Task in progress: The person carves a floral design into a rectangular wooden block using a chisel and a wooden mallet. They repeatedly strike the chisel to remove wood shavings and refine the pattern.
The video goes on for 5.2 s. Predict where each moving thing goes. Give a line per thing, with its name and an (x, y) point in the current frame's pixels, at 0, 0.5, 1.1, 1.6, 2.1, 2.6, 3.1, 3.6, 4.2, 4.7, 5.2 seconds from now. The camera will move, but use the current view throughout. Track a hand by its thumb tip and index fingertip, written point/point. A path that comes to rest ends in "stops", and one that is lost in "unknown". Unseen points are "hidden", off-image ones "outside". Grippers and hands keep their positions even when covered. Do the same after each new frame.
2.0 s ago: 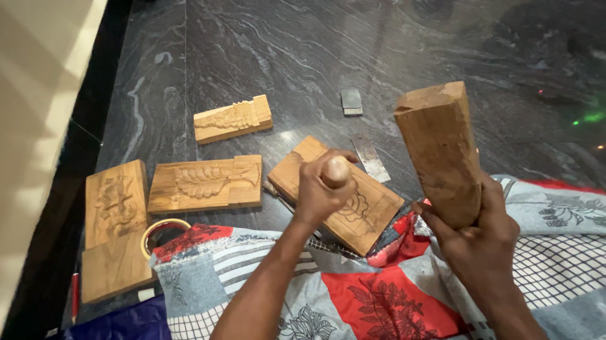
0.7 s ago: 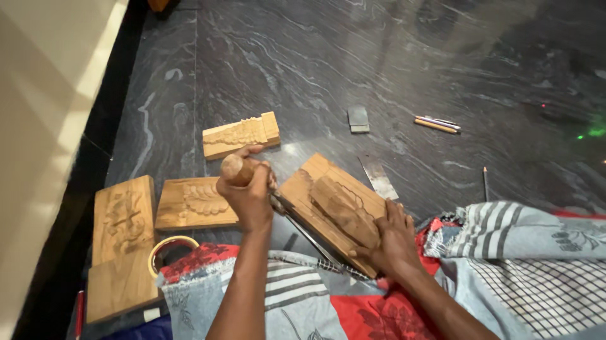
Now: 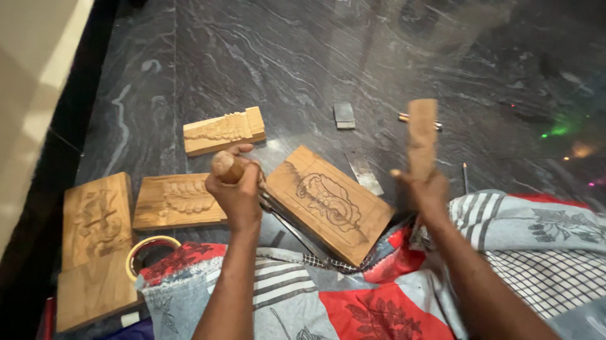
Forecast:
wooden mallet: (421, 151) (441, 179) (441, 179) (441, 179) (447, 178) (476, 147) (535, 87) (435, 122) (537, 92) (402, 144) (442, 155)
chisel with round wooden handle: (228, 168) (219, 167) (216, 168) (255, 150) (311, 142) (313, 150) (311, 158) (295, 141) (304, 155) (296, 149) (294, 149)
wooden block with drawn floral design: (329, 204) (326, 202) (324, 151) (334, 202) stops
left hand: (254, 162)/(249, 149) (246, 158)/(239, 148) (245, 158)/(236, 147) (286, 142)/(275, 127) (339, 140)/(331, 139) (336, 150)/(331, 145) (328, 161)/(330, 153) (314, 145)/(317, 138) (322, 157)/(325, 150) (316, 154)/(319, 145) (316, 152)/(319, 143)
right hand: (397, 174)/(411, 179) (351, 225)/(374, 181) (300, 184)/(344, 147) (379, 195)/(398, 169) (432, 198)/(450, 207) (453, 189)/(462, 187) (454, 135)/(470, 138) (421, 187)/(467, 133) (456, 171)/(481, 172) (395, 203)/(432, 151) (415, 214)/(461, 170)

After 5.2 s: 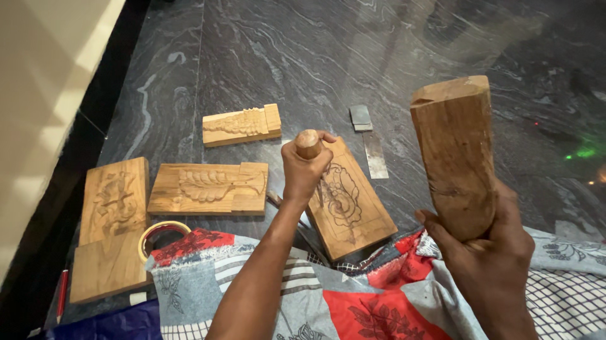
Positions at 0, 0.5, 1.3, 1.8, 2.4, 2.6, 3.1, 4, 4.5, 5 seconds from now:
wooden mallet: (456, 159) (567, 133) (457, 167) (507, 155) (425, 144) (475, 168) (473, 168) (454, 167) (442, 166) (467, 182)
chisel with round wooden handle: (308, 145) (320, 152) (333, 162) (331, 159) (333, 162) (333, 161) (329, 160) (338, 169) (328, 165) (332, 166)
left hand: (329, 150)/(332, 142) (339, 159)/(342, 151) (351, 168)/(353, 160) (347, 166)/(351, 158) (349, 169)/(352, 161) (351, 167)/(354, 159) (346, 166)/(350, 158) (353, 174)/(356, 165) (349, 168)/(349, 160) (352, 172)/(355, 165)
right hand: (424, 217)/(473, 177) (486, 176)/(514, 186) (424, 218)/(469, 186) (446, 212)/(502, 185) (411, 201)/(450, 153) (436, 216)/(483, 184) (436, 217)/(478, 185) (536, 98)/(557, 75) (416, 218)/(456, 174) (436, 230)/(477, 197)

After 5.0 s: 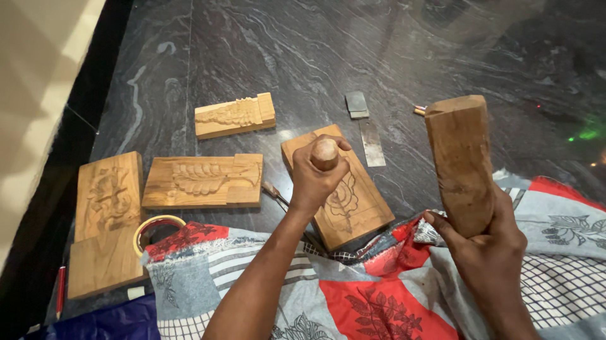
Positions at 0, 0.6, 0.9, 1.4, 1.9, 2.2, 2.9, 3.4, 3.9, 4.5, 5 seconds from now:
wooden mallet: (462, 166) (562, 57) (442, 136) (493, 159) (565, 131) (531, 145) (469, 170) (488, 163) (355, 88) (475, 166) (547, 139)
chisel with round wooden handle: (325, 155) (329, 153) (325, 157) (325, 155) (318, 144) (331, 156) (322, 160) (339, 170) (326, 173) (323, 169) (324, 158)
left hand: (346, 160)/(348, 153) (346, 159)/(348, 152) (345, 160)/(347, 149) (345, 160)/(348, 151) (340, 150)/(341, 139) (348, 160)/(351, 150) (342, 163)/(344, 152) (352, 173)/(356, 160) (348, 179)/(346, 166) (343, 171)/(346, 163) (348, 170)/(351, 160)
right hand: (432, 216)/(473, 181) (442, 143)/(462, 92) (421, 197)/(461, 155) (443, 211)/(479, 192) (490, 196)/(536, 176) (501, 125)/(541, 87) (433, 218)/(472, 192) (443, 215)/(486, 192) (424, 155)/(427, 114) (431, 221)/(471, 195) (469, 220)/(510, 208)

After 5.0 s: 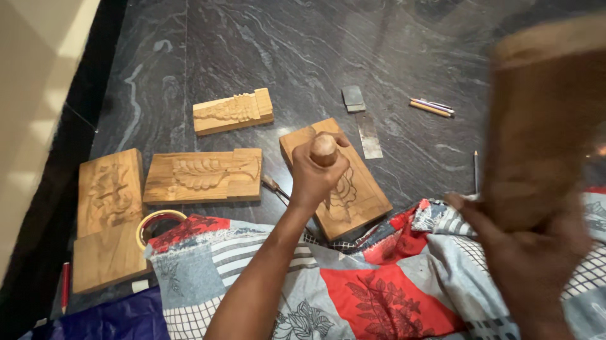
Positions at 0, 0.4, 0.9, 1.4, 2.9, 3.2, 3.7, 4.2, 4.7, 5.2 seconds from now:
wooden mallet: (540, 127) (496, 77) (479, 156) (493, 147) (466, 153) (466, 153) (477, 143) (378, 174) (471, 172) (405, 191)
chisel with round wooden handle: (324, 150) (331, 165) (329, 167) (341, 172) (331, 169) (327, 167) (332, 166) (338, 190) (306, 146) (304, 125)
left hand: (348, 162)/(351, 152) (353, 168)/(353, 165) (350, 169)/(353, 162) (357, 175)/(361, 165) (348, 171)/(350, 169) (348, 170)/(351, 163) (352, 173)/(356, 165) (364, 186)/(352, 183) (329, 148)/(332, 138) (319, 130)/(307, 116)
right hand: (465, 207)/(505, 194) (462, 157)/(490, 109) (437, 208)/(482, 176) (447, 205)/(502, 173) (436, 206)/(476, 170) (434, 205)/(473, 172) (444, 199)/(489, 174) (425, 207)/(425, 153) (440, 222)/(466, 198) (384, 220)/(387, 215)

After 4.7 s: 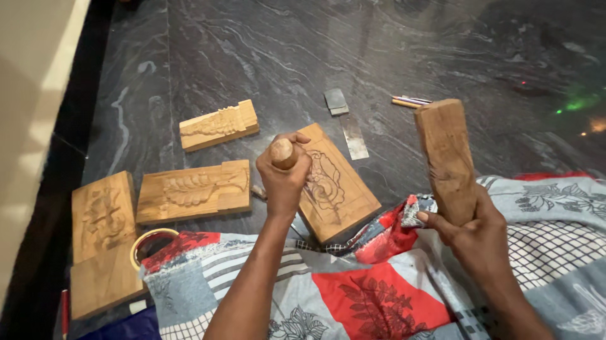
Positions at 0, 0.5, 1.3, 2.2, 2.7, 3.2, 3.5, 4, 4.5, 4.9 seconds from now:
wooden mallet: (448, 163) (390, 188) (447, 188) (446, 187) (599, 121) (452, 140) (443, 164) (439, 163) (377, 106) (463, 160)
chisel with round wooden handle: (283, 154) (282, 133) (308, 158) (307, 166) (323, 181) (317, 176) (308, 173) (314, 171) (334, 177) (311, 172)
left hand: (306, 153)/(308, 143) (297, 136)/(284, 124) (337, 155)/(330, 144) (334, 160)/(331, 159) (347, 181)/(349, 172) (339, 178)/(339, 168) (330, 171)/(331, 162) (338, 171)/(340, 162) (354, 177)/(352, 169) (334, 171)/(337, 162)
right hand: (423, 215)/(446, 189) (371, 219)/(375, 212) (418, 226)/(425, 226) (419, 224)/(428, 220) (514, 158)/(521, 157) (423, 208)/(457, 181) (421, 217)/(450, 198) (418, 216)/(445, 200) (435, 174)/(447, 152) (434, 212)/(462, 197)

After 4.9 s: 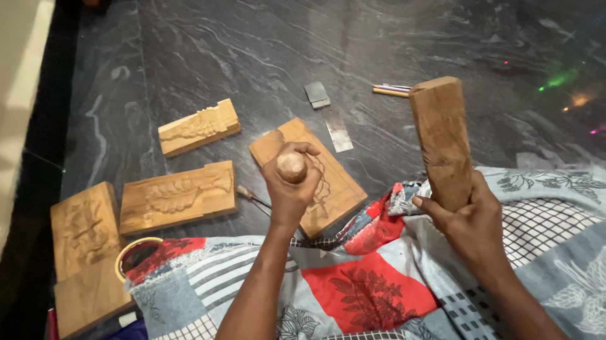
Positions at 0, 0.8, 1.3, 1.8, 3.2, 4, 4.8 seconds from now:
wooden mallet: (443, 145) (550, 91) (431, 118) (446, 141) (452, 147) (568, 124) (440, 122)
chisel with round wooden handle: (292, 168) (318, 169) (313, 166) (298, 158) (307, 155) (310, 160) (311, 152)
left hand: (316, 166)/(317, 156) (337, 169)/(337, 159) (331, 167)/(331, 158) (323, 160)/(323, 148) (329, 151)/(325, 143) (334, 160)/(334, 152) (334, 155)/(328, 142)
right hand: (418, 199)/(445, 183) (447, 170)/(484, 143) (418, 187)/(445, 163) (424, 197)/(446, 182) (427, 203)/(451, 182) (492, 176)/(506, 185) (427, 186)/(456, 163)

